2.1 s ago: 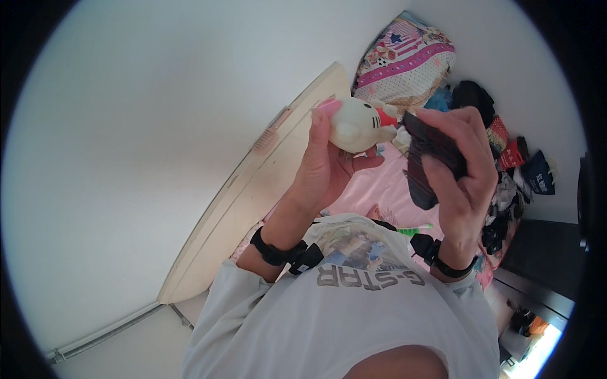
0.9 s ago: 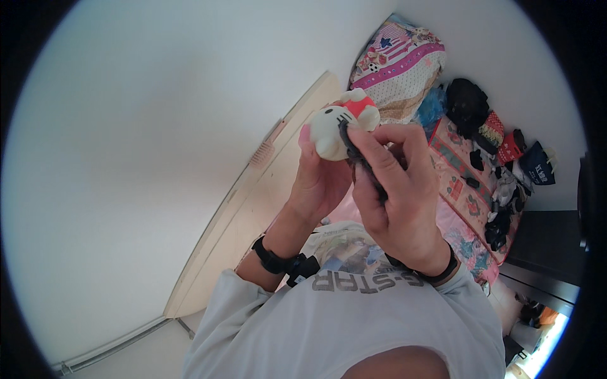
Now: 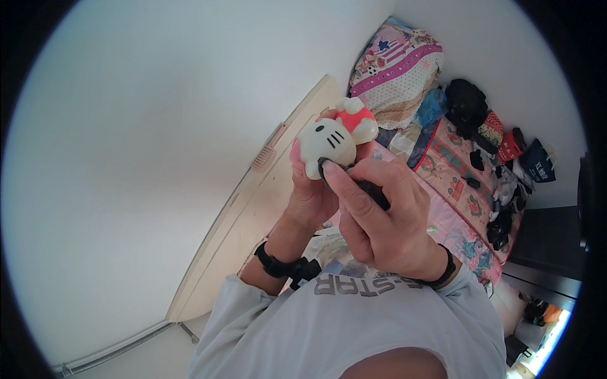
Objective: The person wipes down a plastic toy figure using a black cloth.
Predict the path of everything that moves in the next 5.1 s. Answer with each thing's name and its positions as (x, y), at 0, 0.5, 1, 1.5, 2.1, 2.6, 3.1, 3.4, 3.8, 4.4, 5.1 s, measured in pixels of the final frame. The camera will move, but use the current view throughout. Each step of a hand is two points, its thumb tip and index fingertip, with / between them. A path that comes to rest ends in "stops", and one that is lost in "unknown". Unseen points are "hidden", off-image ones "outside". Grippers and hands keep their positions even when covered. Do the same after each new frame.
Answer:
Hello Kitty plastic figure: (334, 140) (326, 157) (350, 167) (354, 164) (345, 155) (341, 157) (343, 167) (352, 165) (363, 169) (364, 172) (375, 186)
black striped cloth: (365, 188) (410, 130) (402, 139) (407, 145) (402, 142) (402, 142) (408, 145) (406, 153) (430, 149) (413, 144) (428, 139)
left hand: (287, 156)/(334, 106) (288, 181)/(331, 117) (316, 186)/(351, 128) (356, 185)/(354, 131) (299, 144)/(352, 131) (290, 133)/(354, 133) (289, 138)/(361, 142) (327, 154)/(359, 137) (379, 209)/(354, 120) (378, 212)/(360, 127) (380, 219)/(375, 139)
right hand: (357, 196)/(342, 161) (410, 157)/(394, 129) (406, 151)/(394, 123) (404, 164)/(384, 141) (399, 159)/(379, 138) (400, 156)/(377, 135) (404, 161)/(385, 136) (404, 170)/(384, 150) (421, 166)/(406, 144) (411, 167)/(398, 146) (418, 161)/(405, 143)

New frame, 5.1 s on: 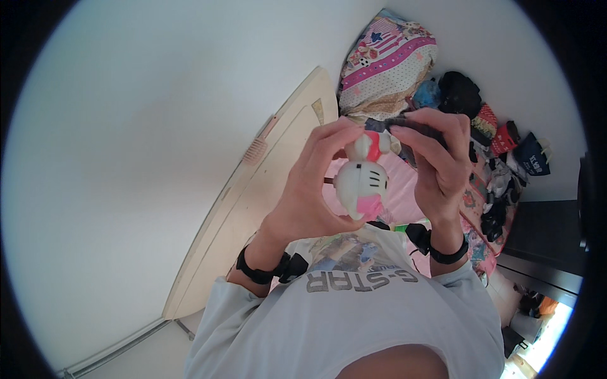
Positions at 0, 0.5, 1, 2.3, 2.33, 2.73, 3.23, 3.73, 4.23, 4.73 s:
Hello Kitty plastic figure: (364, 178) (363, 182) (359, 168) (329, 148) (326, 148) (338, 150) (349, 157) (340, 154) (336, 162) (326, 158)
black striped cloth: (419, 131) (406, 132) (402, 134) (373, 163) (375, 162) (380, 150) (391, 158) (380, 165) (377, 175) (390, 179)
left hand: (371, 212)/(364, 130) (375, 214)/(365, 131) (364, 200)/(350, 118) (360, 173)/(298, 112) (358, 169)/(289, 111) (349, 171)/(322, 132) (350, 188)/(337, 130) (355, 183)/(347, 139) (348, 191)/(340, 148) (337, 190)/(316, 142)
right hand: (409, 153)/(395, 135) (404, 153)/(388, 133) (400, 151)/(390, 132) (384, 153)/(377, 128) (385, 155)/(379, 131) (384, 164)/(364, 149) (396, 151)/(389, 127) (369, 179)/(366, 163) (367, 180)/(361, 170) (385, 133)/(387, 124)

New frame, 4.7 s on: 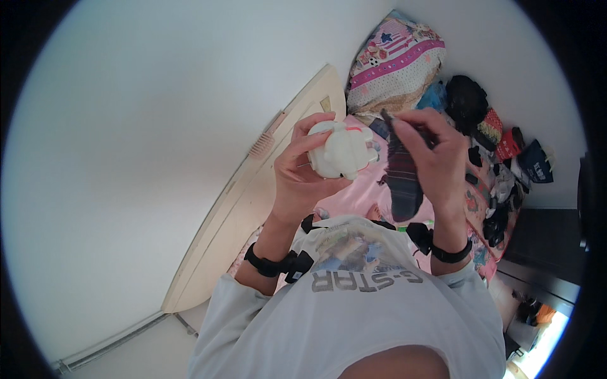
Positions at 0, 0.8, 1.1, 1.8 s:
Hello Kitty plastic figure: (341, 150) (345, 148) (340, 141) (361, 149)
black striped cloth: (403, 172) (376, 157) (398, 184) (405, 177)
left hand: (350, 183)/(333, 132) (357, 170)/(333, 124) (357, 169)/(323, 113) (367, 168)/(356, 127)
right hand: (399, 127)/(401, 119) (372, 171)/(374, 156) (394, 170)/(396, 157) (399, 126)/(394, 129)

